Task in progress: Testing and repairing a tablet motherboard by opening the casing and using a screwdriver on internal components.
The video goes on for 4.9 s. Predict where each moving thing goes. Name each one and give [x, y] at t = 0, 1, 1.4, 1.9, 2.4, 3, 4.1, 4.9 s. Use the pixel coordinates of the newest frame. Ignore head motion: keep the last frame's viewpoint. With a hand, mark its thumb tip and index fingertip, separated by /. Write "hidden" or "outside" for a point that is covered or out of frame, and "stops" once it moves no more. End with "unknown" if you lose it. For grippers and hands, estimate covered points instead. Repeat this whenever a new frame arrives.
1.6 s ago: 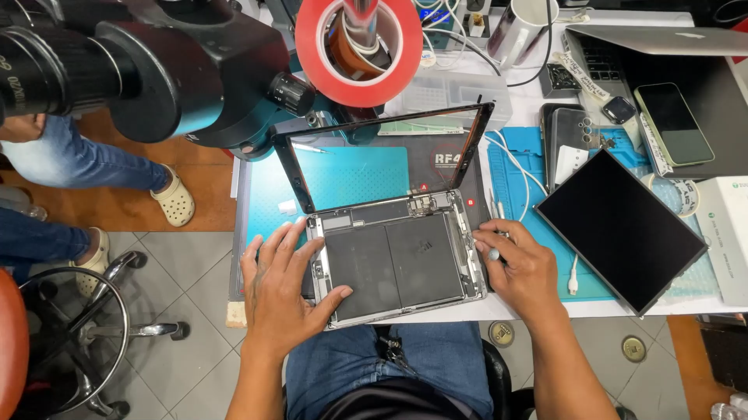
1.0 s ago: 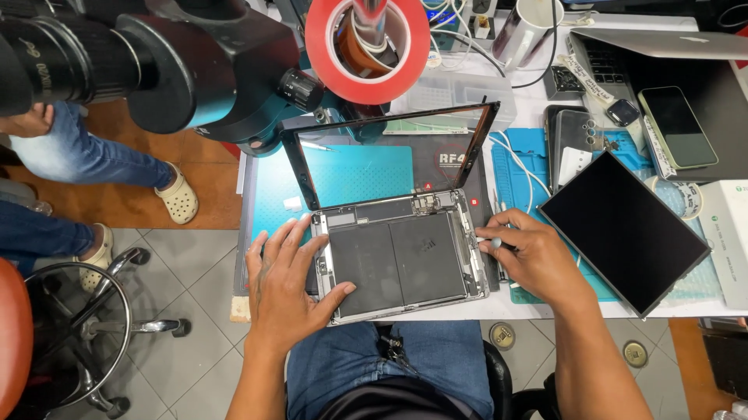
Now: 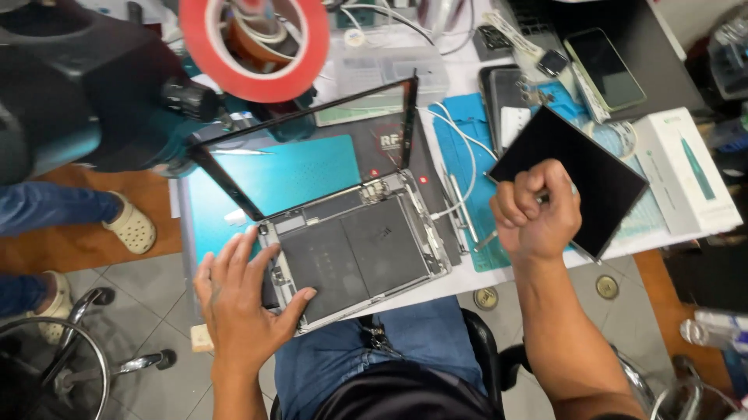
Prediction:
small precision screwdriver: [496, 233] [449, 223] [449, 227] [450, 228] [451, 228] stops
left hand: [313, 287]/[276, 247] [311, 287]/[275, 249] [331, 337]/[275, 239] stops
right hand: [552, 166]/[535, 192] [445, 221]/[435, 213] [448, 221]/[435, 217] [443, 229]/[435, 222] [447, 224]/[436, 225] [445, 224]/[435, 225] [441, 232]/[433, 223] [435, 231]/[435, 228]

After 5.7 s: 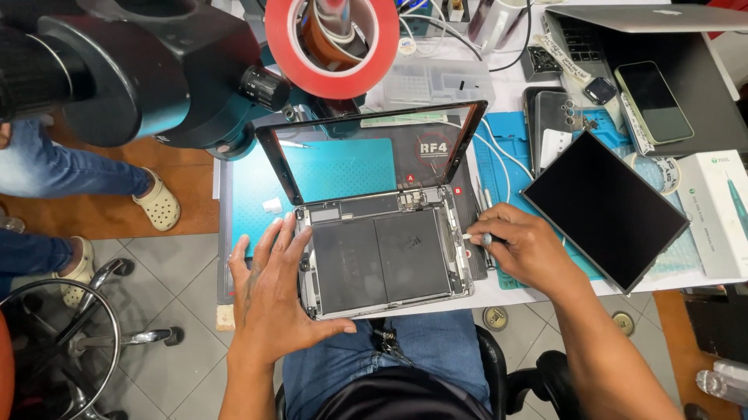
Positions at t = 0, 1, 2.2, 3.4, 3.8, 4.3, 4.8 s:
right hand: [485, 240]/[469, 235] [468, 246]/[462, 233] stops

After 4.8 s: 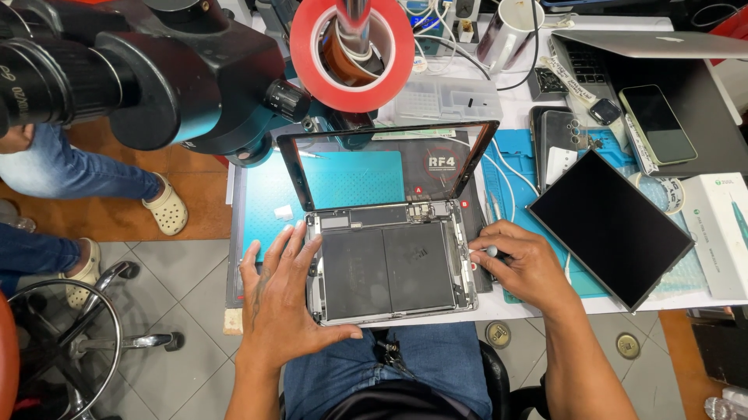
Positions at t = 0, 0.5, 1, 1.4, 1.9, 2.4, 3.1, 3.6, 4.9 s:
left hand: [365, 336]/[321, 237] [365, 335]/[321, 236] [365, 334]/[321, 235] [364, 335]/[320, 236] [365, 335]/[321, 237] [364, 335]/[320, 237] [364, 334]/[322, 236] [364, 334]/[322, 236] [341, 348]/[317, 255]

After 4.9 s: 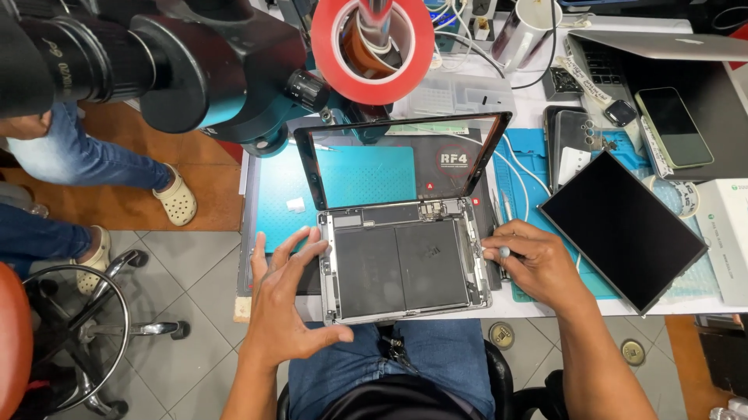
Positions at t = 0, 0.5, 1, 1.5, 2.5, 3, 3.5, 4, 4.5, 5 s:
small precision screwdriver: [504, 252] [505, 256] [497, 255] [500, 259] [510, 253] [512, 271] [511, 261] [510, 259] [508, 253] [518, 242]
left hand: [352, 338]/[329, 246] [368, 325]/[320, 233] [376, 339]/[331, 229] [374, 340]/[334, 231] [375, 336]/[333, 229] [372, 324]/[332, 231] [374, 321]/[335, 234] stops
right hand: [490, 254]/[479, 243] [489, 262]/[486, 238] [493, 259]/[483, 246] [508, 252]/[488, 254] [507, 246]/[497, 241] [499, 253]/[503, 248] [493, 253]/[496, 246] [494, 252]/[495, 244] [507, 247]/[494, 227] [523, 248]/[521, 228]

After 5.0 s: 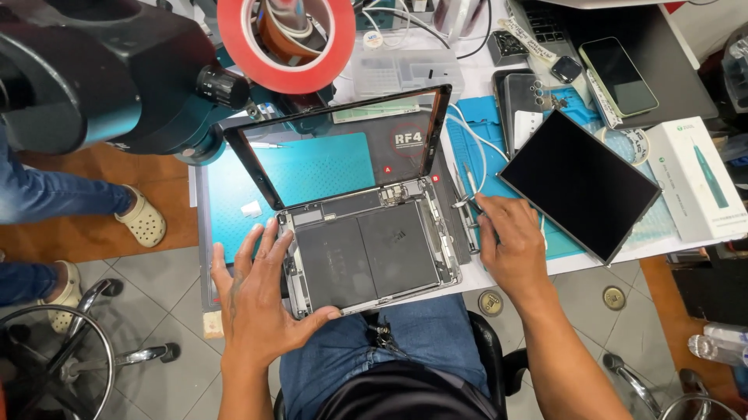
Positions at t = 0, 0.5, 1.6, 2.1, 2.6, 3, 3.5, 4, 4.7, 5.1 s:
black LCD panel with silver back: [580, 186] [578, 182] [581, 187] [660, 149] [567, 181] [477, 213] [455, 210] [444, 206] [415, 207] [419, 203]
small precision screwdriver: [479, 211] [502, 209] [502, 209] [502, 209] hidden hidden hidden hidden hidden hidden
left hand: [341, 311]/[292, 233] [343, 311]/[293, 232] [343, 314]/[292, 233] [340, 313]/[290, 234] [333, 313]/[279, 238] [361, 287]/[350, 250] [398, 258]/[397, 208] [387, 241]/[393, 191] [383, 245]/[390, 192] [381, 243]/[388, 193]
right hand: [484, 216]/[479, 196] [526, 242]/[580, 135] [539, 218]/[578, 110] [639, 213]/outside [590, 279]/[709, 16] [511, 332]/[564, 121] [483, 325]/[536, 125] [475, 314]/[519, 122] [450, 311]/[474, 137] [447, 303]/[477, 133]

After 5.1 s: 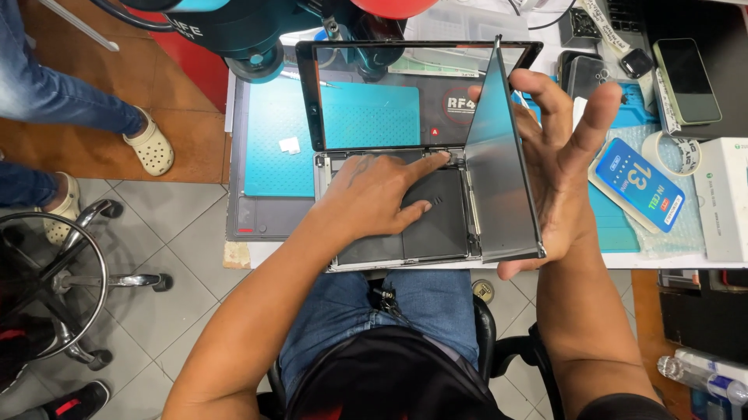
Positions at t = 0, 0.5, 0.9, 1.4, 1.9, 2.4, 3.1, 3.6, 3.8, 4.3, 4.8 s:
black LCD panel with silver back: [503, 163] [496, 166] [486, 166] [479, 168] [479, 167] [466, 165] [466, 167] [471, 167] [479, 167] [493, 168] [513, 188]
left hand: [426, 205]/[443, 156] [427, 210]/[440, 156] [441, 221]/[448, 159] [463, 211]/[447, 157] [466, 213]/[445, 157] [466, 213]/[442, 158] [463, 211]/[439, 158] [450, 199]/[436, 159] [445, 197]/[435, 158] [441, 200]/[441, 154] [514, 252]/[559, 157]
right hand: [506, 270]/[614, 90] [498, 275]/[598, 95] [489, 274]/[577, 99] [491, 278]/[564, 103] [495, 278]/[564, 102] [483, 277]/[545, 101] [484, 275]/[543, 100] [487, 278]/[553, 104] [492, 274]/[568, 103] [498, 274]/[593, 109] [497, 281]/[589, 121]

